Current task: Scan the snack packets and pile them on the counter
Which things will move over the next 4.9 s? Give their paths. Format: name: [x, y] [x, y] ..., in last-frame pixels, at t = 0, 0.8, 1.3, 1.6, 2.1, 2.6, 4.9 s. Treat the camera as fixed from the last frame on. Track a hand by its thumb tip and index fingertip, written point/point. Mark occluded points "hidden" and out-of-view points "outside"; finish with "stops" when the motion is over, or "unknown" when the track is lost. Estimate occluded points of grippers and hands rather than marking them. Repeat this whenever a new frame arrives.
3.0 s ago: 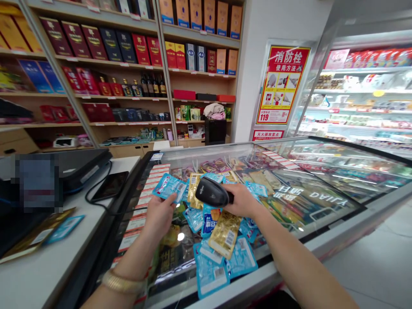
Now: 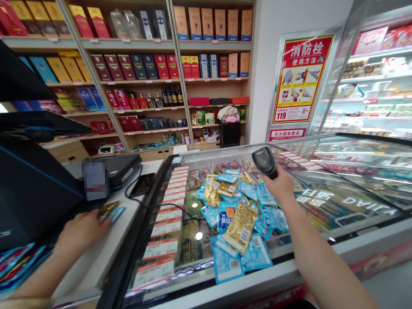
black barcode scanner: [265, 161] [256, 165] [253, 166] [248, 170] [230, 190] [225, 196] [288, 158]
gold snack packet: [106, 209] [139, 194] [163, 183] [186, 175] [193, 178] [194, 180] [230, 181]
right hand: [264, 173]/[267, 169] [257, 177]/[260, 167] [255, 179]/[256, 173] [251, 182]/[251, 178] [237, 200]/[234, 195] [234, 206]/[232, 203] [282, 169]/[290, 166]

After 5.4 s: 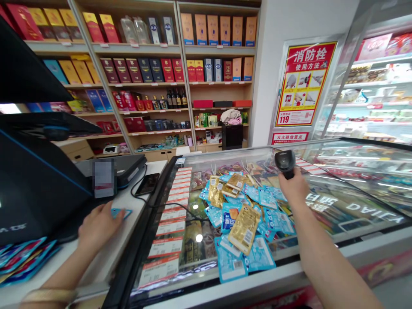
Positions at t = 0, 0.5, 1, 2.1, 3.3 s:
black barcode scanner: [285, 162] [274, 164] [270, 163] [228, 196] [226, 196]
light blue snack packet: [118, 214] [113, 216] [153, 188] [198, 186] [197, 188]
left hand: [125, 207]/[118, 205] [118, 214]/[102, 213] [152, 188]/[145, 186] [198, 188]/[193, 186] [198, 188]/[194, 188]
right hand: [280, 173]/[287, 170] [272, 175]/[279, 169] [269, 175]/[273, 170] [237, 206]/[229, 195] [234, 207]/[232, 201]

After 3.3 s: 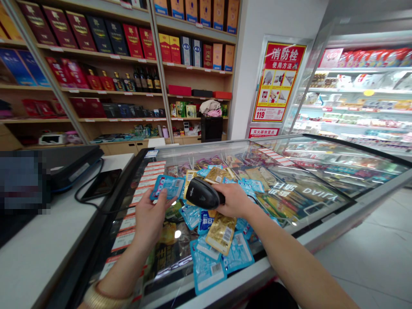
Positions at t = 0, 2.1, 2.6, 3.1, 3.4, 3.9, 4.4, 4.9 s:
black barcode scanner: [204, 194] [240, 163] [235, 166] [231, 170] [228, 171] [227, 171] [226, 172] [212, 189]
light blue snack packet: hidden hidden hidden hidden hidden hidden outside [165, 178]
right hand: [213, 205]/[210, 199] [239, 176]/[244, 170] [235, 179]/[238, 171] [232, 182]/[233, 173] [230, 183]/[232, 175] [229, 184]/[230, 176] [228, 184]/[228, 175] [219, 199]/[213, 191]

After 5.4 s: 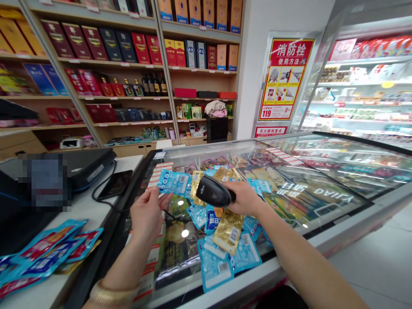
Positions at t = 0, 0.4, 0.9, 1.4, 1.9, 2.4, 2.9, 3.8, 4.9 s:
black barcode scanner: [214, 191] [213, 192] [249, 159] [265, 154] [261, 156] [244, 162] [241, 164] [218, 187] [209, 198]
light blue snack packet: [174, 183] [174, 183] [191, 181] [250, 196] stops
light blue snack packet: [50, 241] [50, 241] [50, 241] [50, 241] [50, 241] [64, 234] [40, 216] [171, 191] [174, 195]
left hand: [159, 187]/[161, 189] [160, 187]/[162, 188] [180, 189]/[178, 184] [207, 174]/[204, 173] [155, 208]/[151, 199] [76, 231]/[59, 236] [32, 222]/[33, 224] [173, 194]/[166, 189] [177, 197]/[169, 191]
right hand: [224, 203]/[218, 195] [222, 203]/[217, 196] [249, 172]/[250, 166] [263, 166]/[266, 164] [259, 167]/[263, 163] [245, 174]/[248, 165] [242, 176]/[244, 170] [227, 198]/[220, 187] [220, 209]/[214, 200]

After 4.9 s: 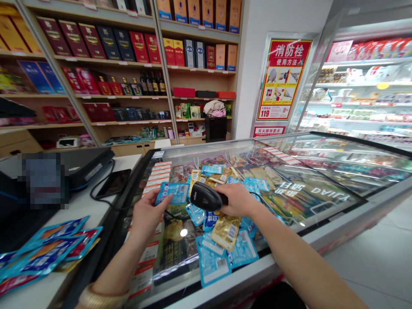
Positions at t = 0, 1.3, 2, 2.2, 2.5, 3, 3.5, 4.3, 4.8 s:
black barcode scanner: [207, 197] [251, 156] [245, 159] [242, 161] [236, 165] [233, 167] [221, 179] [210, 192] [209, 192]
light blue snack packet: [173, 193] [213, 171] [209, 173] stops
light blue snack packet: [58, 231] [58, 231] [58, 231] [60, 233] [63, 226] [61, 190] [154, 180] [166, 186] [168, 187]
left hand: [176, 195]/[168, 189] [206, 175]/[204, 174] [82, 222]/[76, 214] [76, 231]/[67, 230] [72, 229]/[67, 232] [74, 198]/[63, 203] [162, 188]/[154, 187] [171, 194]/[165, 189] [174, 194]/[167, 189]
right hand: [218, 207]/[212, 198] [251, 168]/[253, 165] [245, 171]/[248, 165] [243, 173]/[245, 166] [237, 177]/[238, 169] [235, 179]/[235, 172] [225, 191]/[223, 183] [219, 203]/[211, 193] [219, 203]/[212, 196]

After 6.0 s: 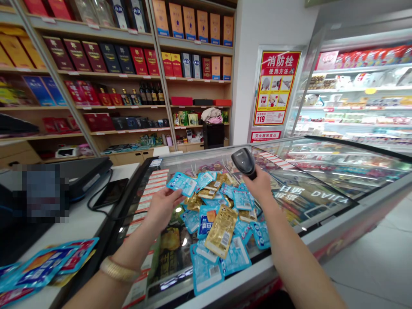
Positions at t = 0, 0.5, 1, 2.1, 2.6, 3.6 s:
black barcode scanner: [244, 162] [254, 160] [247, 163] [238, 168] [214, 188] [204, 198]
light blue snack packet: [182, 184] [203, 181] [203, 182] [203, 182] hidden hidden
light blue snack packet: [39, 266] [39, 266] [39, 266] hidden [169, 192] [175, 196]
left hand: [185, 190]/[180, 190] [204, 186]/[199, 178] [77, 254]/[75, 230] unknown
right hand: [243, 174]/[246, 169] [251, 171]/[255, 168] [245, 174]/[249, 171] [236, 180]/[239, 174] [221, 199]/[217, 193] [212, 210]/[209, 201]

